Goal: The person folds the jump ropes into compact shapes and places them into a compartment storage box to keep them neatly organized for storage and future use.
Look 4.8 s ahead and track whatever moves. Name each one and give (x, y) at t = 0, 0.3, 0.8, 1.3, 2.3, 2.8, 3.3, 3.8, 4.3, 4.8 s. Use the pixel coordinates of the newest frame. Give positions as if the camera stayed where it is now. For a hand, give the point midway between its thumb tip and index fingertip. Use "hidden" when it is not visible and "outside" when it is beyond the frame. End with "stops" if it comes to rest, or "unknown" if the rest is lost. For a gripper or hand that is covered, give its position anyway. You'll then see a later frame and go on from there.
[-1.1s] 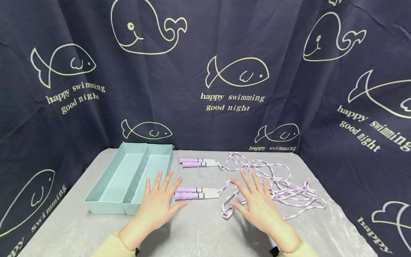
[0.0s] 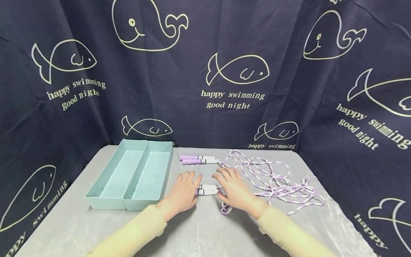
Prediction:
purple and white beaded jump rope: (207, 190) (208, 190) (207, 190) (210, 185) (216, 180) (216, 182) (216, 182) (214, 173) (211, 154) (202, 133)
left hand: (202, 187) (202, 190) (201, 190) (205, 187) (210, 175) (207, 178) (205, 176) (196, 167) (191, 149) (182, 130)
right hand: (220, 185) (217, 188) (216, 189) (216, 186) (227, 180) (226, 184) (223, 181) (231, 176) (232, 187) (228, 198)

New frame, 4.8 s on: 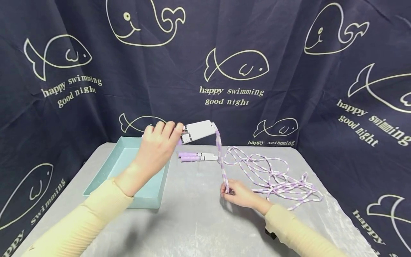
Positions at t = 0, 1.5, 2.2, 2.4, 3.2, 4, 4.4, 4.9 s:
purple and white beaded jump rope: (200, 131) (215, 166) (218, 164) (215, 158) (196, 137) (185, 99) (179, 104) (205, 147)
left hand: (179, 129) (196, 157) (202, 154) (198, 150) (176, 134) (160, 103) (156, 107) (189, 138)
right hand: (226, 196) (246, 137) (235, 129) (233, 138) (249, 146) (236, 190) (237, 185) (240, 157)

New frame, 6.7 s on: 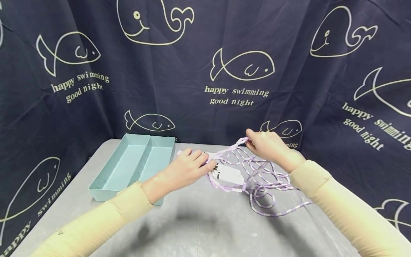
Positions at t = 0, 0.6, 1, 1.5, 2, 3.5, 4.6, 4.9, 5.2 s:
purple and white beaded jump rope: (227, 174) (221, 163) (210, 141) (201, 133) (211, 153) (236, 199) (218, 159) (221, 160) (223, 162)
left hand: (212, 162) (204, 150) (194, 140) (181, 135) (193, 149) (227, 178) (201, 146) (206, 151) (208, 152)
right hand: (255, 141) (252, 150) (251, 162) (250, 160) (249, 147) (248, 123) (242, 148) stops

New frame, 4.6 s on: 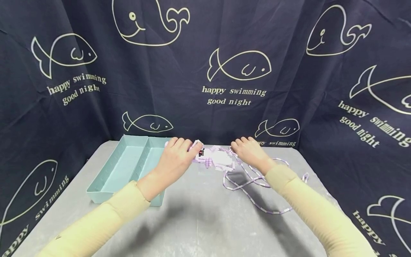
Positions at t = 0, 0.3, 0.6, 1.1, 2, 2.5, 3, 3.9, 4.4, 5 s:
purple and white beaded jump rope: (216, 158) (219, 159) (221, 162) (218, 152) (201, 144) (199, 138) (187, 126) (201, 150) (219, 165) (231, 194)
left hand: (199, 146) (203, 151) (206, 152) (203, 148) (184, 142) (182, 138) (170, 127) (186, 145) (204, 157) (224, 175)
right hand: (240, 148) (241, 148) (241, 148) (241, 154) (236, 154) (250, 134) (256, 134) (244, 134) (244, 118) (243, 106)

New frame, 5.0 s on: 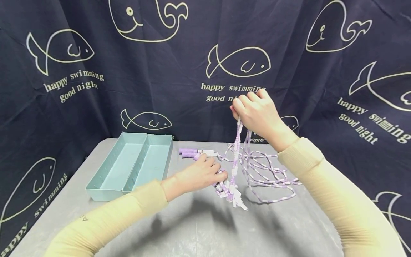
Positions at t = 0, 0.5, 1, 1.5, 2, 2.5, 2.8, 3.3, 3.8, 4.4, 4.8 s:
purple and white beaded jump rope: (230, 191) (231, 196) (232, 193) (221, 178) (210, 166) (200, 153) (199, 155) (199, 158) (209, 172) (225, 193) (225, 197)
left hand: (223, 173) (225, 174) (223, 172) (208, 167) (198, 167) (189, 160) (185, 161) (184, 163) (194, 169) (210, 180) (214, 183)
right hand: (242, 103) (240, 111) (237, 124) (232, 142) (231, 171) (231, 178) (231, 178) (238, 166) (235, 155) (232, 135) (231, 130)

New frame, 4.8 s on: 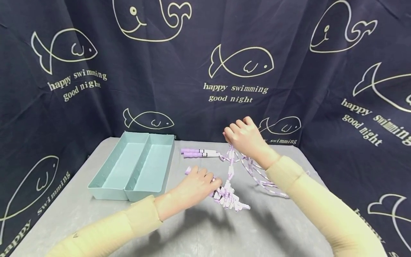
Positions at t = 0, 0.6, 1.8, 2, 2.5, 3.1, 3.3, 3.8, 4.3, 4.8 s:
purple and white beaded jump rope: (227, 198) (228, 201) (205, 141) (201, 135) (197, 135) (199, 143) (205, 149) (217, 161) (223, 175) (225, 187)
left hand: (216, 183) (219, 182) (190, 142) (187, 139) (182, 137) (186, 143) (191, 147) (204, 158) (212, 165) (217, 170)
right hand: (233, 130) (242, 134) (236, 157) (236, 161) (237, 165) (234, 156) (234, 149) (234, 135) (232, 129) (238, 124)

